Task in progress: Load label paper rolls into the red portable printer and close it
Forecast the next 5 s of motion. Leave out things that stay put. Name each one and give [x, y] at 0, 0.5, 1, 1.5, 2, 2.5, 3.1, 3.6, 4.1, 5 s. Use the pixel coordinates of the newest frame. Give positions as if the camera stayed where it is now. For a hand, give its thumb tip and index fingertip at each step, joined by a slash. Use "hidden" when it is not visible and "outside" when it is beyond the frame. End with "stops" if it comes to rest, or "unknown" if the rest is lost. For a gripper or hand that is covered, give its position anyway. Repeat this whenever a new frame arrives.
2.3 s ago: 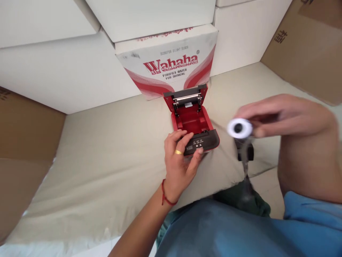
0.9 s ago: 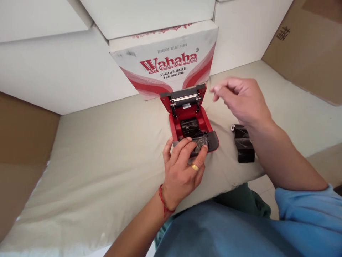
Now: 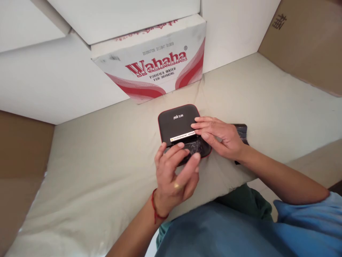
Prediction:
black label paper roll: [191, 146] [191, 146] [191, 146] [191, 146] [183, 138] [184, 136] [215, 161] stops
black label paper roll: [241, 136] [241, 136] [241, 136] [241, 136] [241, 136] [241, 136] [241, 136] [240, 145] [191, 152] [178, 142]
left hand: [189, 165]/[196, 155] [160, 151]/[169, 136] [170, 144]/[148, 116] [170, 149]/[154, 119] [170, 151]/[160, 121] stops
right hand: [202, 136]/[190, 136] [201, 135]/[192, 138] [204, 167]/[192, 159] [206, 156]/[197, 155] [183, 125]/[185, 132] [186, 133]/[178, 130] [231, 120]/[224, 116] [236, 132]/[235, 129] [198, 133]/[194, 127] [180, 130]/[175, 130]

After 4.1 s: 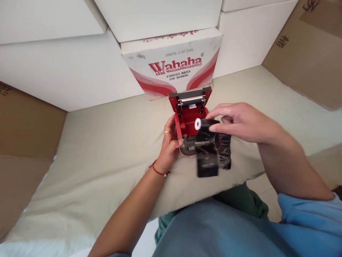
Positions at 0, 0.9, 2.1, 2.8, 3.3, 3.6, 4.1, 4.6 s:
black label paper roll: [207, 141] [192, 134] [201, 136] [201, 136] [201, 136] [201, 136] [201, 136] [194, 131]
left hand: [183, 142]/[175, 116] [183, 143]/[175, 116] [195, 155]/[205, 146] [172, 144]/[186, 134] [179, 141]/[183, 131] [179, 139]/[164, 111] [183, 142]/[171, 114] [182, 143]/[175, 115]
right hand: [211, 127]/[206, 122] [193, 124]/[188, 125] [219, 109]/[205, 111] [214, 131]/[205, 130] [212, 152]/[200, 143] [210, 158]/[202, 149] [221, 128]/[210, 136] [198, 119]/[196, 126]

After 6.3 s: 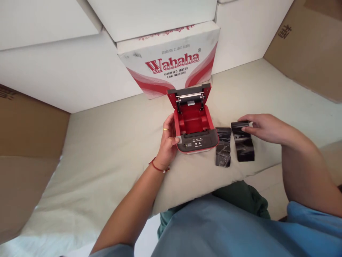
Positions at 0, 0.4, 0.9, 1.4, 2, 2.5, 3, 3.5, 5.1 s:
black label paper roll: [223, 144] [223, 142] [212, 132] [191, 125] [191, 129] [198, 141] stops
left hand: [179, 139]/[175, 114] [179, 138]/[175, 114] [179, 138]/[175, 114] [180, 140]/[175, 114] [180, 138]/[175, 115] [196, 157]/[203, 146] [195, 153]/[204, 147] [194, 152]/[202, 144] [178, 142]/[172, 124]
right hand: [241, 127]/[235, 122] [224, 134]/[218, 128] [233, 127]/[224, 114] [199, 117]/[192, 113] [204, 156]/[192, 143] [207, 157]/[197, 149] [208, 83]/[194, 86] [210, 130]/[201, 128] [206, 148]/[199, 143]

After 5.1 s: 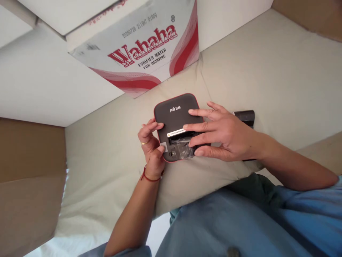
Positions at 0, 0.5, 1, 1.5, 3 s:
black label paper roll: [184, 148] [184, 148] [184, 148] [184, 148] [228, 128]
left hand: [165, 149]/[156, 128] [162, 147]/[153, 129] [161, 143]/[158, 132] [167, 147]/[162, 125] [163, 149]/[152, 124]
right hand: [194, 154]/[189, 147] [196, 154]/[189, 149] [195, 169]/[193, 159] [199, 164]/[192, 158] [228, 123]/[227, 119]

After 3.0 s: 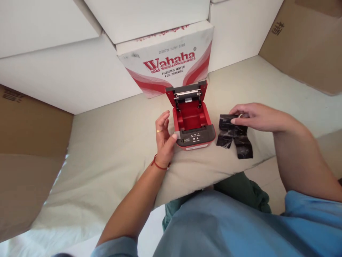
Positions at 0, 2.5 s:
black label paper roll: [228, 127] [213, 146]
black label paper roll: [243, 143] [193, 121]
right hand: [229, 122]/[227, 121] [199, 115]/[193, 119]

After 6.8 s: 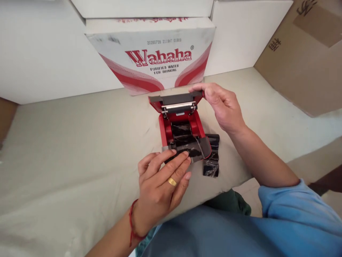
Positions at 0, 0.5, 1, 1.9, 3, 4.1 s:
black label paper roll: [183, 136] [183, 136] [183, 136] [183, 136] hidden [213, 142]
left hand: [184, 169]/[191, 161] [180, 164]/[189, 162] [180, 164]/[189, 162] [168, 150]/[149, 116] [167, 151]/[158, 122] [164, 150]/[162, 124]
right hand: [204, 88]/[188, 93] [197, 152]/[187, 134] [189, 156]/[185, 136] [199, 177]/[189, 157] unknown

